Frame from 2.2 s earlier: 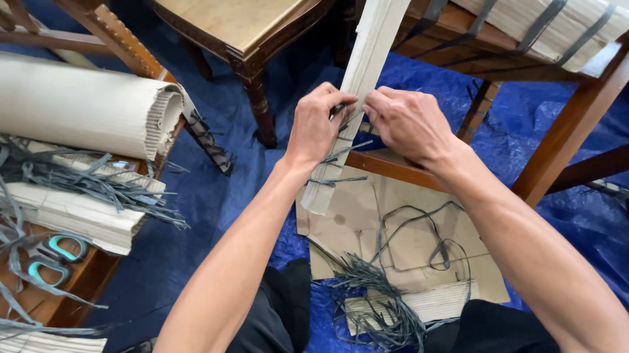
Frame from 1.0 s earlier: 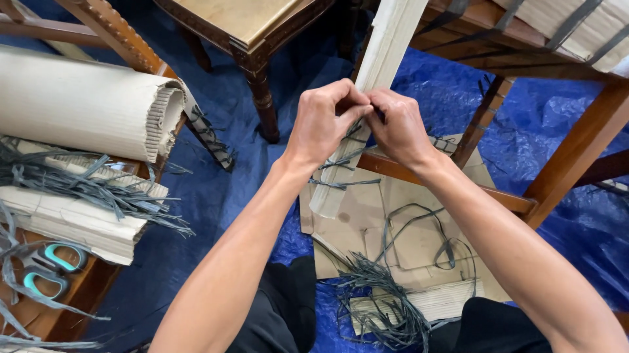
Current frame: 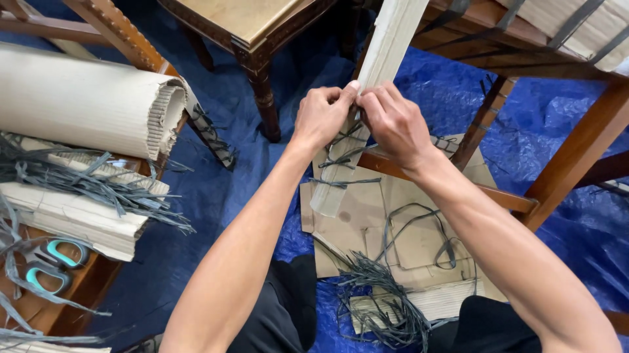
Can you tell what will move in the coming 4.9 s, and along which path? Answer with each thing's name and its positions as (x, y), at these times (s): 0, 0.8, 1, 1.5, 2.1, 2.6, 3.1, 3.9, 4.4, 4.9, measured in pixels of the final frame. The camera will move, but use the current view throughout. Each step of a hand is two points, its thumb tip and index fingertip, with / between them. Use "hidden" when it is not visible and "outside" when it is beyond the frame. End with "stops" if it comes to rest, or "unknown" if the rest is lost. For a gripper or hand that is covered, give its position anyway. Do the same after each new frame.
left hand: (355, 84)/(346, 98) (341, 86)/(350, 96) (340, 94)/(347, 103) (355, 102)/(349, 99) (348, 101)/(343, 99) (348, 98)/(352, 91) (354, 106)/(353, 97) (354, 114)/(349, 110) (356, 105)/(358, 95) (356, 105)/(353, 96)
right hand: (363, 108)/(364, 101) (384, 115)/(382, 113) (372, 96)/(376, 97) (359, 94)/(359, 93) (357, 97)/(362, 97) (356, 100)/(360, 94) (359, 106)/(362, 100) (357, 100)/(363, 96) (360, 107)/(365, 101) (367, 106)/(368, 95)

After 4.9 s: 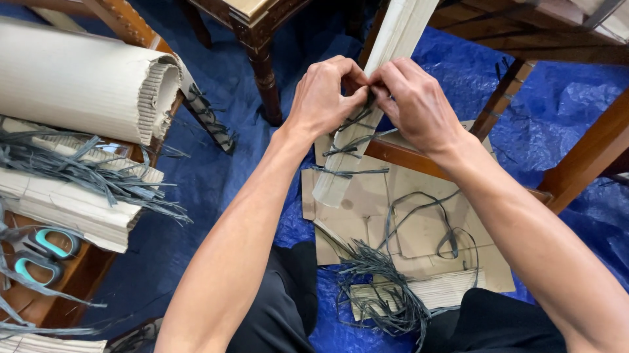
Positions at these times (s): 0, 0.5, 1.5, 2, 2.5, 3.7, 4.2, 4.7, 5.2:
bundle of grey raffia strings: (387, 280) (387, 280) (387, 280) (387, 280) (396, 278) (392, 205) (387, 210) (388, 251) (388, 251)
grey raffia string: (370, 92) (371, 84) (370, 87) (384, 90) stops
grey raffia string: hidden hidden hidden hidden hidden hidden (375, 160) (398, 144) (356, 60)
right hand: (377, 93)/(379, 80) (376, 87)/(382, 83) (384, 93)/(385, 87) (406, 213)/(418, 214) (396, 273)/(402, 264) (401, 212)/(395, 213) (398, 220)/(396, 227) (409, 173)/(408, 142) (457, 75)/(441, 81)

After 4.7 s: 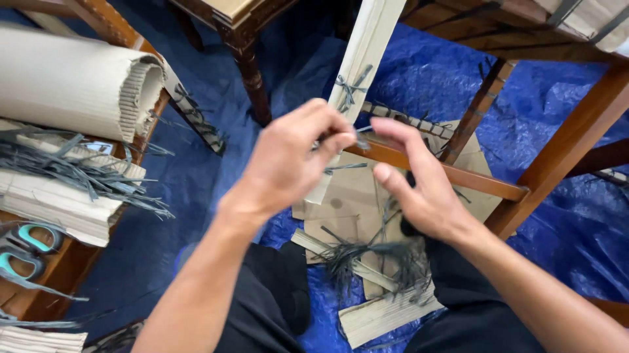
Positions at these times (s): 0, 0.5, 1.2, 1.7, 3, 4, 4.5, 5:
grey raffia string: (358, 137) (334, 60) (335, 50) (339, 49) (353, 49) (348, 50) (360, 43) (350, 54)
left hand: (349, 128)/(338, 124) (328, 42)/(328, 52) (325, 40)/(335, 42) (324, 41)/(328, 40) (366, 62)/(364, 45) (359, 62)/(348, 57) (360, 37)/(353, 33) (350, 56)/(348, 46)
right hand: (370, 165)/(371, 137) (433, 74)/(419, 80) (388, 60)/(382, 61) (391, 72)/(382, 69) (356, 50)/(361, 44) (357, 49)/(357, 41) (355, 46)/(355, 38) (356, 54)/(355, 50)

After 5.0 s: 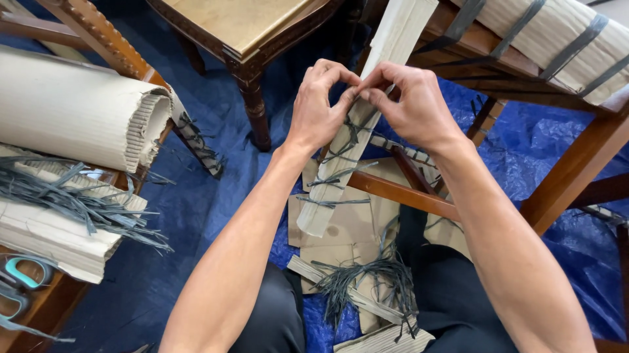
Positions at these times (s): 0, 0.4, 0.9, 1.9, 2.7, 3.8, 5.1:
left hand: (357, 92)/(356, 83) (359, 68)/(350, 91) (362, 76)/(369, 85) (357, 81)/(357, 75) (348, 68)/(345, 71) (350, 76)/(345, 55) (358, 92)/(355, 83)
right hand: (364, 92)/(364, 88) (366, 92)/(370, 87) (371, 93)/(373, 88) (374, 80)/(383, 79) (368, 88)/(374, 85) (361, 81)/(360, 76) (360, 86)/(364, 84)

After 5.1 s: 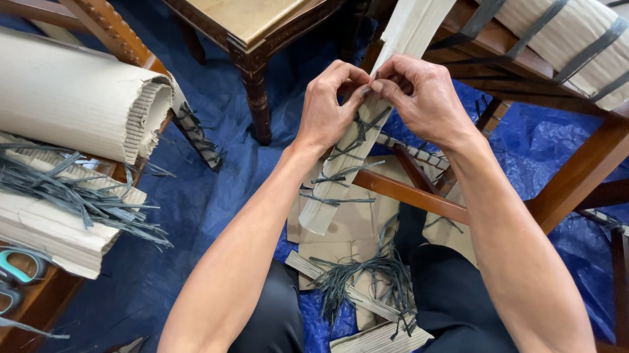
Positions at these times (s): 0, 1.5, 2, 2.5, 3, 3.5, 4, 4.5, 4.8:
left hand: (370, 89)/(367, 79) (368, 82)/(369, 75) (369, 84)/(367, 77) (370, 83)/(364, 79) (366, 77)/(371, 67) (368, 80)/(366, 77) (369, 81)/(372, 71) (371, 81)/(368, 75) (371, 81)/(367, 76)

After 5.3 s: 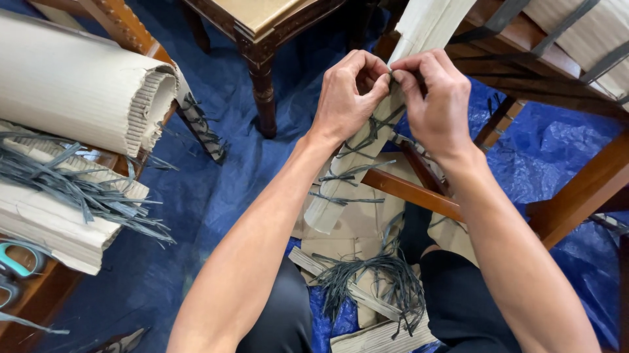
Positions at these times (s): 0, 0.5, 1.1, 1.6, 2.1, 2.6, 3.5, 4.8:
bundle of grey raffia strings: (370, 269) (370, 269) (370, 269) (370, 269) (370, 269) (370, 269) (370, 269) (354, 270)
grey raffia string: (391, 75) (393, 78) (391, 75) (394, 74) (394, 78) (397, 77) (412, 107) (412, 107)
left hand: (389, 77)/(384, 72) (389, 78)/(385, 72) (389, 76)/(384, 71) (387, 74)/(394, 60) (392, 78)/(394, 72) (382, 74)/(382, 71) (341, 112)/(349, 97) (328, 144)/(334, 131)
right hand: (400, 69)/(402, 64) (394, 74)/(401, 69) (393, 76)/(400, 72) (399, 76)/(405, 71) (398, 76)/(406, 72) (411, 79)/(426, 73) (487, 250)/(500, 257) (360, 275)/(362, 264)

